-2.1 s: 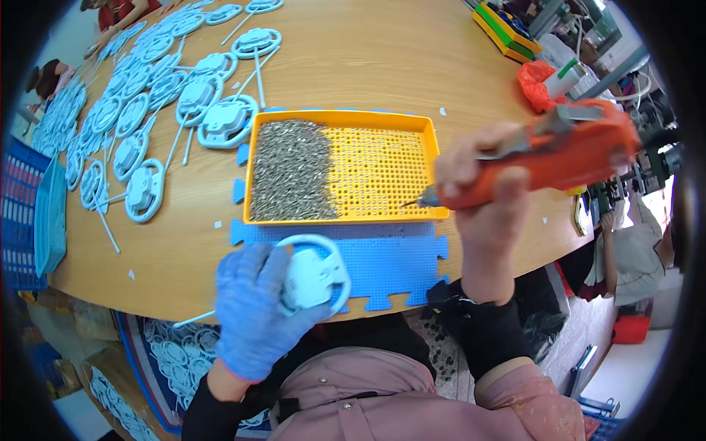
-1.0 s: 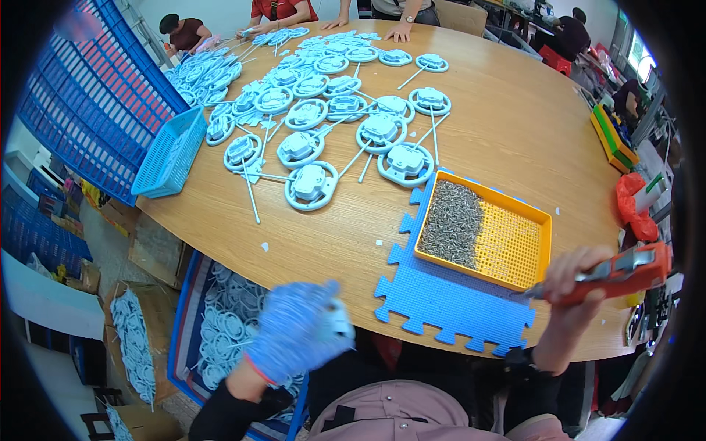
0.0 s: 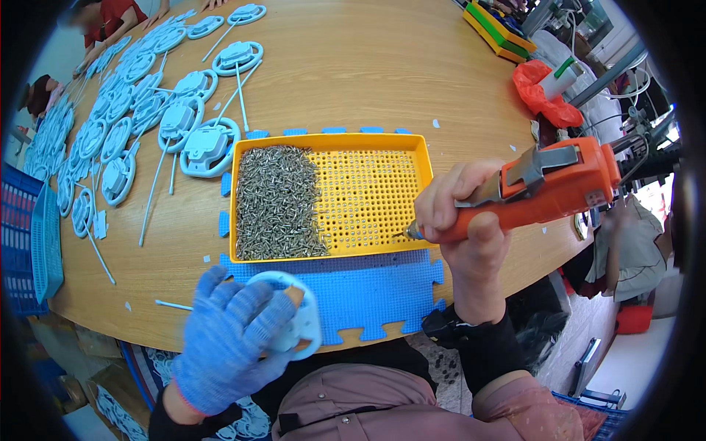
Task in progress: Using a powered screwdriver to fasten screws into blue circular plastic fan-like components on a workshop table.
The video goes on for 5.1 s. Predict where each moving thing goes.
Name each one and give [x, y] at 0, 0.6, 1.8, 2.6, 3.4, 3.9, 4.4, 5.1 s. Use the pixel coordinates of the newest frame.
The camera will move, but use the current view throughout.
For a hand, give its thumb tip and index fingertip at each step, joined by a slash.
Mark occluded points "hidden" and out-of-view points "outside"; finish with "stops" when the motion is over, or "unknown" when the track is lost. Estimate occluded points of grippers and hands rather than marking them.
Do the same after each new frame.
orange electric screwdriver: [524, 193] [453, 363] outside [427, 389] [392, 319] [201, 242] [465, 210] [535, 194]
light blue plastic wheel with rod: [284, 315] [304, 306] [305, 303] [305, 302] [309, 301] [319, 300] hidden hidden
light blue plastic wheel with rod: [116, 138] [116, 138] [116, 138] [116, 138] [116, 138] [116, 138] [116, 138] [129, 131]
left hand: [285, 345]/[290, 292] [330, 322]/[294, 254] [338, 336]/[325, 317] [338, 327]/[292, 276] [338, 319]/[308, 273] [341, 307]/[314, 270] [209, 414]/[176, 384] [146, 141]/[129, 123]
right hand: [477, 227]/[459, 185] [353, 429]/[337, 304] outside/[356, 411] outside/[330, 314] [305, 376]/[316, 280] [211, 329]/[213, 294] [641, 167]/[449, 86] [550, 245]/[483, 181]

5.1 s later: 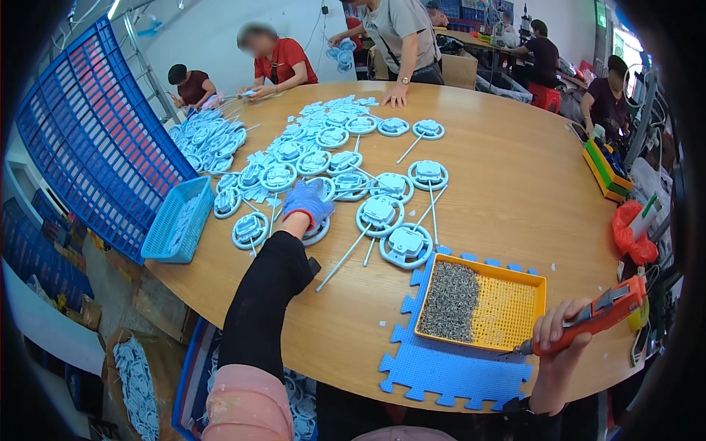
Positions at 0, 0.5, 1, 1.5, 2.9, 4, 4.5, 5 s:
orange electric screwdriver: [590, 316] [577, 324] [598, 303] [582, 301] [553, 349] [578, 298] [548, 371] [529, 374]
light blue plastic wheel with rod: [314, 228] [322, 268] [339, 316] [339, 316] [339, 316] [353, 337] [439, 367] [440, 364]
light blue plastic wheel with rod: [318, 190] [331, 221] [300, 267] [415, 374] [451, 368] hidden hidden hidden
left hand: [335, 207]/[318, 182] [320, 222]/[323, 224] [274, 285]/[292, 270] [405, 426]/[400, 421] [461, 385]/[458, 351] [344, 351]/[348, 318] [443, 390]/[431, 359] [446, 385]/[442, 356]
right hand: [590, 338]/[571, 310] [572, 348]/[553, 317] [585, 317]/[571, 289] [560, 322]/[546, 299] [489, 380]/[492, 350] [548, 308]/[547, 295] [545, 396]/[526, 351] [465, 404]/[474, 366]

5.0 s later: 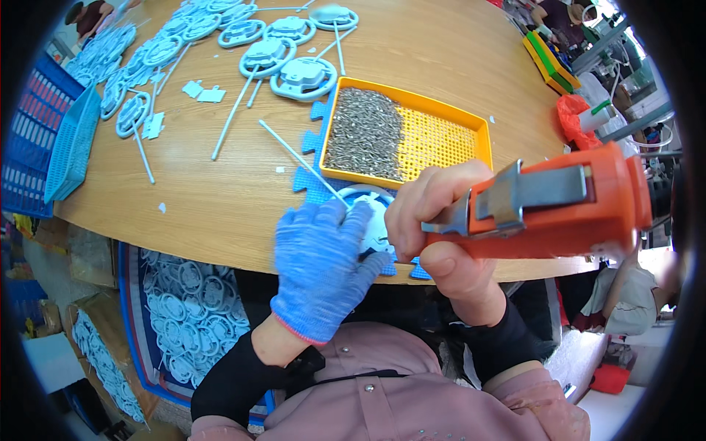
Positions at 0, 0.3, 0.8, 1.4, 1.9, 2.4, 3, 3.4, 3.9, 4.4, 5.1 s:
orange electric screwdriver: [529, 207] [481, 178] [562, 154] [586, 159] [578, 154] [582, 165] [586, 158] [566, 151] [585, 171] [591, 190] [544, 117]
light blue plastic wheel with rod: [366, 224] [381, 237] hidden hidden hidden hidden hidden hidden hidden hidden hidden
light blue plastic wheel with rod: [237, 14] [237, 14] [237, 14] [237, 14] [240, 17] [231, 106] [262, 144] stops
light blue plastic wheel with rod: outside outside outside outside outside outside outside outside [317, 39] stops
light blue plastic wheel with rod: outside outside outside outside outside outside outside outside outside [344, 5] [318, 252]
left hand: [381, 254]/[366, 211] [395, 244]/[389, 206] [183, 175]/[141, 148] [218, 31]/[202, 17] [242, 28]/[247, 7] [223, 119]/[251, 84] [317, 8]/outside [321, 5]/outside [338, 30]/[341, 11] outside [228, 266]/[231, 247]
right hand: [425, 267]/[421, 203] [405, 227]/[410, 192] [550, 177]/[518, 145] [591, 182]/[573, 146] [585, 173]/[570, 145] [572, 168]/[558, 149] [575, 167]/[562, 144] [572, 175]/[559, 151] [571, 175]/[560, 158] [573, 191]/[561, 168] [514, 110]/[505, 101]

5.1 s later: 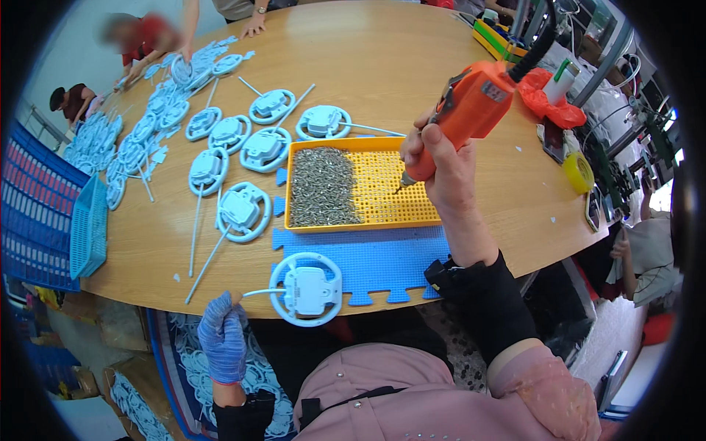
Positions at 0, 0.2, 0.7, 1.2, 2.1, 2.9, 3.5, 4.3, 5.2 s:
orange electric screwdriver: [463, 116] [473, 118] [468, 115] [483, 117] [396, 167] [461, 125] [454, 128] [388, 193] [475, 137]
light blue plastic wheel with rod: [243, 212] [243, 212] [243, 212] [243, 212] [243, 212] [247, 207] [332, 272] [337, 266] hidden
light blue plastic wheel with rod: [306, 289] [309, 291] [343, 266] [347, 262] [350, 263] [226, 286] [226, 286] [226, 286] hidden
left hand: [234, 310]/[232, 295] [251, 302]/[244, 279] [355, 294]/[338, 241] [362, 282]/[329, 230] [368, 276]/[344, 236] [254, 219]/[233, 182] [335, 296]/[326, 235] [354, 281]/[324, 229] [245, 229]/[234, 184]
right hand: [426, 124]/[423, 116] [441, 123]/[430, 119] [435, 121]/[427, 120] [454, 131]/[440, 109] [338, 245]/[342, 209] [428, 136]/[423, 128] [420, 137]/[418, 139] [322, 252]/[334, 210] [459, 155]/[443, 139]

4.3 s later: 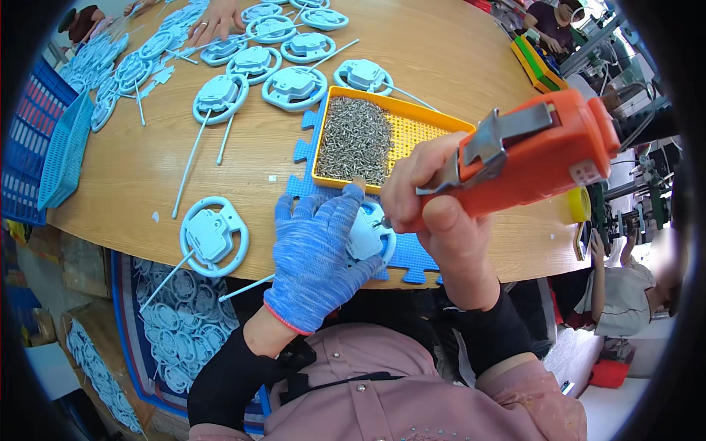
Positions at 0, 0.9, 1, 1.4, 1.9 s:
orange electric screwdriver: [513, 163] [542, 139] [540, 137] [540, 132] [541, 131]
light blue plastic wheel with rod: [295, 87] [295, 87] [295, 87] [292, 87] [309, 226]
left hand: [376, 253]/[358, 189] [255, 172]/[254, 117] [280, 115]/[273, 74] [301, 88]/[296, 56] [296, 263]/[302, 184]
right hand: [433, 210]/[419, 166] [530, 150]/[508, 130] [527, 147]/[503, 125] [523, 142]/[492, 125] [509, 135]/[491, 128]

